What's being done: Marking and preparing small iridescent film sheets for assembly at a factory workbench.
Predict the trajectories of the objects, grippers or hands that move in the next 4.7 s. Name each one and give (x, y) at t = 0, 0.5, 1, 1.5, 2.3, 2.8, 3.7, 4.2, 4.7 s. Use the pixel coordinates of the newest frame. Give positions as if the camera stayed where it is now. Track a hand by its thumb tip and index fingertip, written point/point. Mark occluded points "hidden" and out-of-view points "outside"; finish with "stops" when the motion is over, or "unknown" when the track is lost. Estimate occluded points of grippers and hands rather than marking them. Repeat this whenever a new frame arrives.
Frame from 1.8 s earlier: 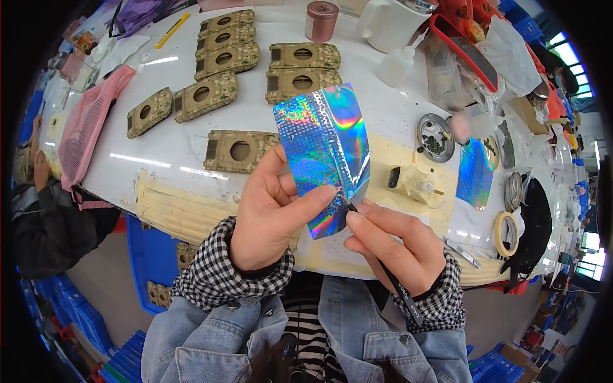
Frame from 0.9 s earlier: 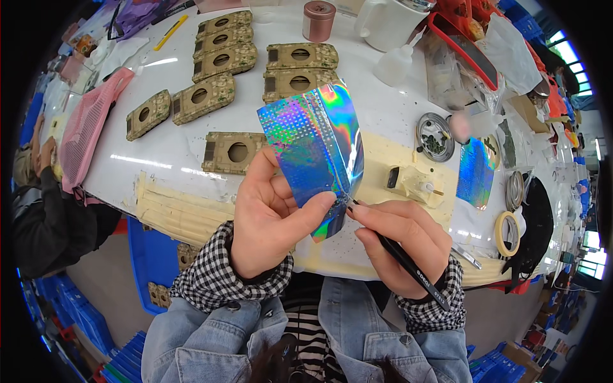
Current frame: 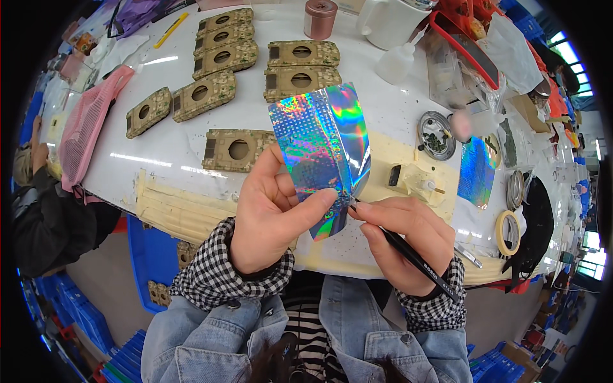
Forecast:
iridescent blue film sheet: (324, 153) (322, 153) (323, 153) (325, 153) (324, 155) (322, 158) (322, 159) (319, 158) (298, 142)
black tweezers: (406, 249) (406, 249) (400, 253) (396, 253) (391, 263) (389, 264) (387, 265) (386, 265) (382, 270)
left hand: (330, 193)/(314, 141) (330, 193)/(313, 142) (330, 190)/(318, 140) (330, 189)/(319, 142) (325, 186)/(312, 143) (328, 191)/(307, 144) (329, 194)/(307, 146) (327, 191)/(305, 143) (304, 168)/(281, 131)
right hand: (365, 225)/(364, 205) (366, 224)/(365, 204) (361, 227)/(362, 206) (359, 230)/(361, 206) (351, 242)/(352, 219) (350, 242)/(349, 217) (353, 241)/(347, 223) (351, 243)/(349, 222) (356, 252)/(352, 232)

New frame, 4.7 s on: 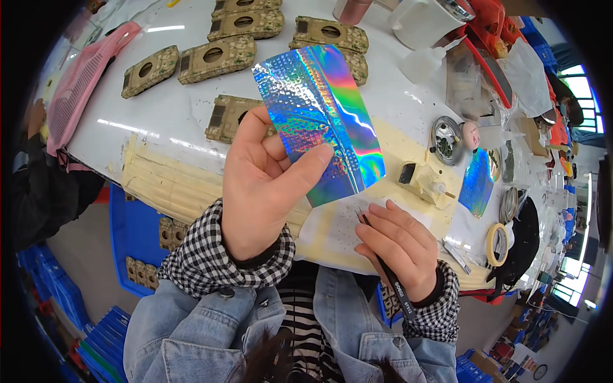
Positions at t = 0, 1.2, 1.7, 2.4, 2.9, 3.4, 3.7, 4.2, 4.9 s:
iridescent blue film sheet: (322, 123) (315, 120) (315, 121) (319, 110) (340, 143) (337, 143) (336, 144) (334, 140) (422, 158)
black tweezers: (387, 268) (368, 265) (380, 254) (397, 255) (384, 243) (380, 243) (380, 244) (380, 244) (467, 236)
left hand: (325, 151)/(303, 108) (318, 145)/(306, 103) (318, 142)/(299, 106) (319, 168)/(332, 161) (345, 198)/(350, 188) (344, 196)/(347, 191) (344, 196)/(345, 191) (343, 195)/(341, 188) (342, 204)/(354, 199)
right hand: (360, 246)/(361, 225) (355, 240)/(358, 231) (347, 279)/(367, 225) (365, 249)/(382, 241) (367, 242)/(376, 240) (374, 241)/(372, 239) unknown

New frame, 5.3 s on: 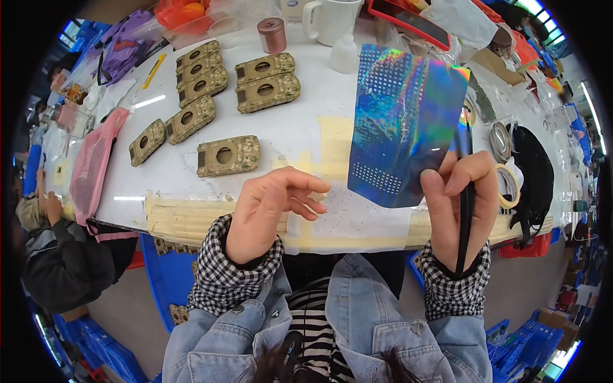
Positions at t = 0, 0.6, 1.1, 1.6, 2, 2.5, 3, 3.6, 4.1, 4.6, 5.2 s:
iridescent blue film sheet: (404, 126) (287, 163) (277, 163) (285, 174) (285, 175) (285, 174) (286, 175) (287, 175) (263, 153) stops
black tweezers: (466, 196) (433, 208) (410, 240) (396, 251) (393, 249) (393, 249) (394, 248) (394, 248) (393, 255) (372, 265) (394, 256)
left hand: (281, 185)/(322, 187) (273, 176)/(331, 174) (273, 188)/(325, 173) (296, 221)/(327, 184) (298, 221)/(326, 185) (298, 220)/(330, 184) (299, 222)/(327, 188) (300, 226)/(327, 190) (266, 167)/(297, 149) (260, 160)/(291, 159) (262, 159)/(291, 154)
right hand: (420, 180)/(446, 185) (396, 247)/(400, 154) (371, 263)/(376, 206) (359, 247)/(366, 212) (357, 250)/(363, 211) (359, 244)/(364, 210) unknown

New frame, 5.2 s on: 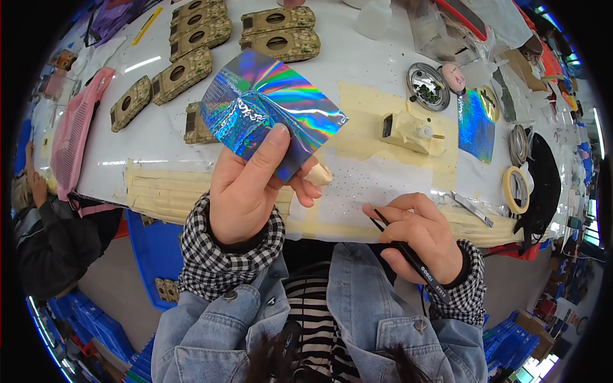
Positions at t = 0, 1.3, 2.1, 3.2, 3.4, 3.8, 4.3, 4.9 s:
iridescent blue film sheet: (272, 113) (359, 98) (357, 96) (351, 98) (351, 99) (349, 102) (348, 107) (343, 115)
black tweezers: (409, 254) (445, 183) (426, 194) (424, 197) (426, 196) (428, 194) (433, 191) (437, 186)
left hand: (268, 126)/(304, 121) (353, 155)/(362, 129) (334, 132)/(340, 109) (339, 140)/(319, 96) (337, 140)/(319, 96) (336, 140)/(316, 94) (334, 143)/(321, 94) (340, 146)/(326, 98)
right hand: (381, 249)/(383, 231) (399, 204)/(400, 139) (373, 193)/(371, 151) (370, 185)/(372, 150) (372, 183)/(375, 148) (373, 186)/(375, 145) (377, 180)/(378, 142) (383, 178)/(379, 145)

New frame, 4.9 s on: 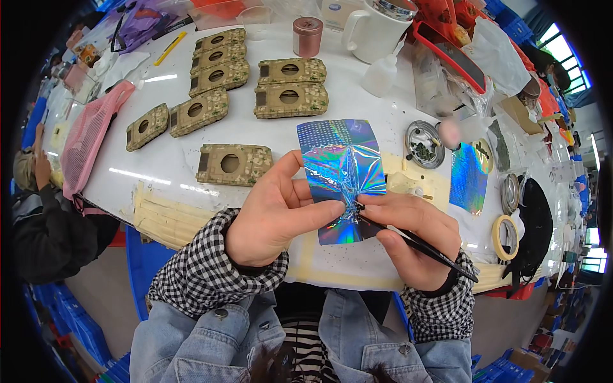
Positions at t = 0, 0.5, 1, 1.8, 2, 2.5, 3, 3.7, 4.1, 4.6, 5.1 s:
iridescent blue film sheet: (343, 177) (332, 168) (323, 168) (325, 180) (326, 183) (319, 179) (315, 167) (319, 166) (317, 166) (323, 162) (329, 160)
black tweezers: (420, 245) (404, 248) (409, 242) (408, 245) (409, 246) (421, 235) (406, 253) (402, 256) stops
left hand: (338, 205)/(329, 156) (344, 211)/(334, 155) (348, 212)/(351, 185) (351, 220)/(345, 183) (350, 226)/(349, 190) (343, 209)/(334, 166) (334, 207)/(322, 155) (331, 206)/(322, 154) (335, 205)/(322, 155) (336, 204)/(322, 144) (333, 206)/(315, 149)
right hand: (373, 235)/(371, 208) (356, 233)/(377, 224) (359, 228)/(385, 226) (367, 227)/(390, 231) (367, 230)/(391, 234) (370, 259)/(395, 219) (363, 240)/(375, 203) (364, 238)/(371, 207) stops

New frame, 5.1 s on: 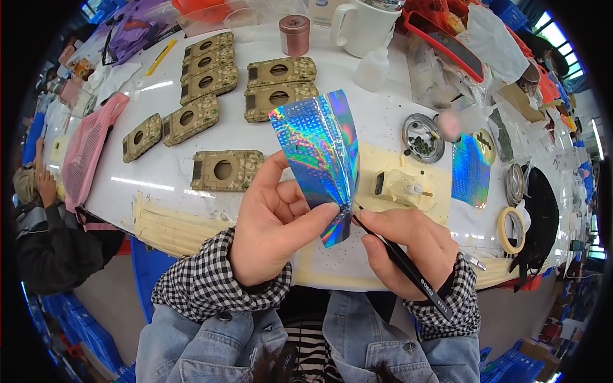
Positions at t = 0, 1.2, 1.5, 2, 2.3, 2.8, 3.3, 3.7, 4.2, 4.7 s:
iridescent blue film sheet: (323, 161) (327, 161) (328, 162) (327, 164) (332, 164) (337, 168) (334, 173) (333, 168) (274, 131) (271, 135)
black tweezers: (402, 260) (400, 262) (398, 264) (395, 266) (392, 267) (381, 284) (411, 262) (420, 251) (368, 273) (358, 270)
left hand: (329, 209)/(309, 151) (329, 204)/(311, 163) (329, 202)/(314, 164) (328, 201)/(317, 165) (327, 200)/(319, 165) (326, 199)/(318, 165) (327, 198)/(320, 165) (321, 191)/(314, 162) (265, 154)/(259, 131) (265, 152)/(260, 129)
right hand: (364, 236)/(366, 214) (362, 238)/(365, 214) (359, 237)/(365, 215) (357, 239)/(362, 214) (355, 244)/(359, 219) (349, 250)/(352, 229) (364, 249)/(362, 219) (372, 242)/(371, 212) (335, 259)/(331, 238) (339, 254)/(332, 240)

